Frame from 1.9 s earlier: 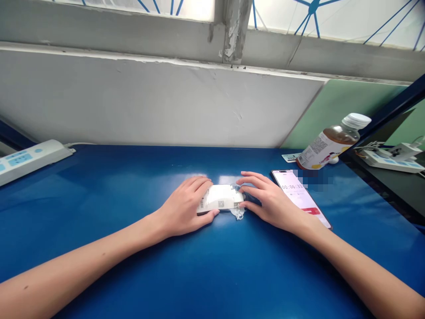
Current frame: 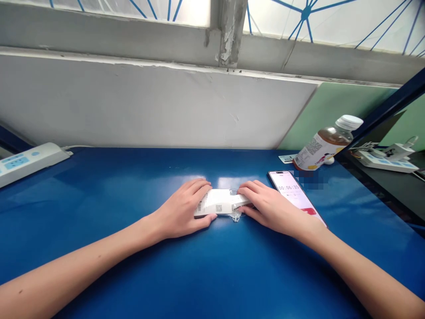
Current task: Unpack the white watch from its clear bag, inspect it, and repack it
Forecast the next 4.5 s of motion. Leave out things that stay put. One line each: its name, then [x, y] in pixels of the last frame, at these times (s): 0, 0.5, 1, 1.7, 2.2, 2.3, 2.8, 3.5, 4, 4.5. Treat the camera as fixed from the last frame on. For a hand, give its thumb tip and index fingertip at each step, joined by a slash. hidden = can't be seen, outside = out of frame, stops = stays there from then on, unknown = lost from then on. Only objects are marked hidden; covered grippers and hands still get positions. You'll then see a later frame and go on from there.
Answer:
white wristwatch: [240, 200] [244, 192] [245, 172] [222, 184] [216, 171] [216, 174] [216, 178] [218, 179] [215, 179] [214, 184]
clear plastic bag with white card: [216, 203] [217, 202] [219, 203] [228, 206] stops
left hand: [213, 216]/[215, 192] [212, 215]/[213, 192] [213, 216]/[213, 189] [216, 201]/[222, 191] [216, 189]/[232, 193] [220, 193]/[234, 192] [222, 189]/[232, 203] [225, 191]/[238, 206] [221, 187]/[230, 199] [225, 189]/[234, 204]
right hand: [240, 208]/[238, 202] [247, 192]/[239, 187] [255, 178]/[250, 168] [225, 183]/[220, 171] [214, 139]/[207, 159] [214, 137]/[201, 158] [209, 153]/[195, 153] [215, 148]/[195, 156] [219, 151]/[200, 152] [201, 159]/[191, 171]

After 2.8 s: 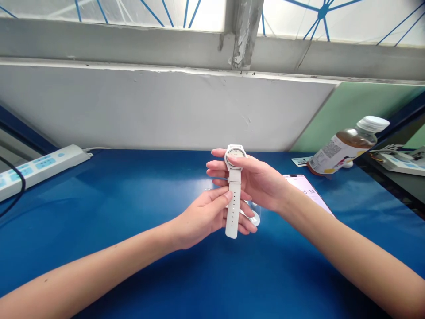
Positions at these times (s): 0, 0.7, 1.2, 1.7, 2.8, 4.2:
white wristwatch: [234, 180] [236, 181] [231, 181] [232, 185] [232, 162] [232, 177]
left hand: [241, 191]/[251, 206] [243, 193]/[255, 208] [239, 189]/[247, 202] [243, 191]/[251, 207] [241, 188]/[242, 177] [244, 191]/[250, 203]
right hand: [227, 155]/[213, 155] [232, 149]/[213, 158] [235, 153]/[216, 153] [220, 161]/[208, 172] [234, 147]/[226, 143] [232, 146]/[213, 158]

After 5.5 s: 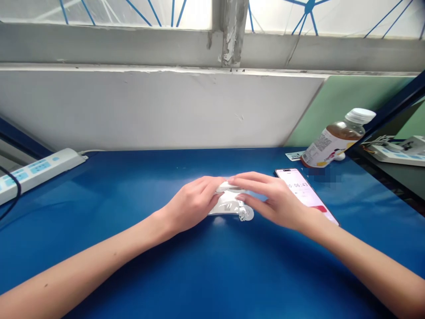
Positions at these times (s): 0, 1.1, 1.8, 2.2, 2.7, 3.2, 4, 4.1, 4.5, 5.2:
white wristwatch: [227, 187] [248, 187] [242, 193] [241, 195] [241, 196] hidden hidden hidden hidden hidden
left hand: [220, 194]/[229, 187] [226, 208]/[228, 190] [226, 208]/[229, 191] [226, 208]/[228, 191] [226, 208]/[229, 191] [226, 209]/[229, 191] [226, 214]/[230, 188] [227, 213]/[230, 188] unknown
right hand: [241, 197]/[226, 185] [261, 193]/[254, 190] [250, 202]/[238, 196] [252, 201]/[246, 198] [253, 201]/[245, 198] [253, 214]/[239, 182] [254, 196]/[251, 195] [255, 194]/[254, 197] [248, 213]/[237, 197] [244, 211]/[235, 197]

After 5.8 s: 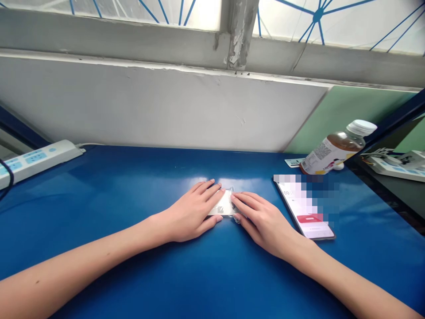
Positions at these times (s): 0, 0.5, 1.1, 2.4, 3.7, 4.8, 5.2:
white wristwatch: hidden hidden hidden hidden [237, 216] [232, 208] [233, 207]
clear plastic bag with white card: [222, 204] [223, 203] [221, 203] [227, 208] [239, 225] [233, 213] [234, 211]
left hand: [222, 218]/[226, 193] [222, 219]/[226, 193] [222, 220]/[225, 191] [219, 225]/[230, 200] [221, 242]/[228, 196] [222, 237]/[227, 191] [222, 232]/[225, 187]
right hand: [237, 215]/[229, 200] [238, 216]/[226, 198] [234, 219]/[226, 199] [251, 206]/[241, 203] [239, 235]/[232, 198] [237, 236]/[235, 187] [238, 233]/[237, 186]

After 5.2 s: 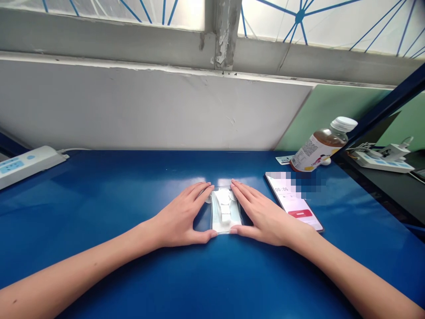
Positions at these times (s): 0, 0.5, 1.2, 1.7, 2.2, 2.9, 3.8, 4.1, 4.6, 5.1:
white wristwatch: [224, 207] [223, 206] [223, 206] [223, 206] [223, 206] [218, 198] stops
clear plastic bag with white card: [226, 212] [224, 210] [224, 210] [224, 211] [224, 210] [217, 201] stops
left hand: [214, 234]/[216, 188] [215, 232]/[217, 189] [214, 231]/[217, 189] [214, 231]/[216, 189] [214, 231]/[216, 189] [202, 202]/[211, 188] [212, 214]/[211, 191] [214, 221]/[211, 190] stops
right hand: [230, 233]/[228, 186] [229, 229]/[225, 187] [229, 226]/[226, 188] [229, 226]/[227, 187] [229, 226]/[227, 188] [234, 208]/[230, 194] [230, 225]/[223, 192] stops

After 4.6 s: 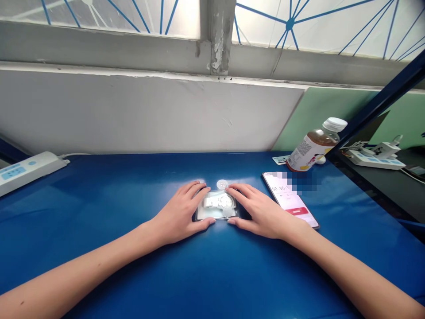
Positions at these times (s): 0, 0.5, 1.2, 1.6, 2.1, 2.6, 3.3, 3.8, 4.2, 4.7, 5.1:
left hand: [213, 221]/[210, 191] [213, 220]/[212, 191] [213, 220]/[211, 191] [212, 221]/[209, 187] [211, 212]/[213, 193] [209, 213]/[218, 198] [211, 219]/[212, 192] [214, 218]/[207, 191] [214, 220]/[208, 192] [214, 219]/[210, 193] [215, 221]/[213, 194]
right hand: [231, 222]/[223, 191] [230, 222]/[223, 190] [230, 222]/[224, 190] [230, 222]/[224, 190] [231, 219]/[224, 191] [235, 210]/[227, 203] [234, 208]/[227, 190] [232, 222]/[227, 187] [232, 220]/[228, 187] [226, 217]/[223, 189] [237, 205]/[224, 189]

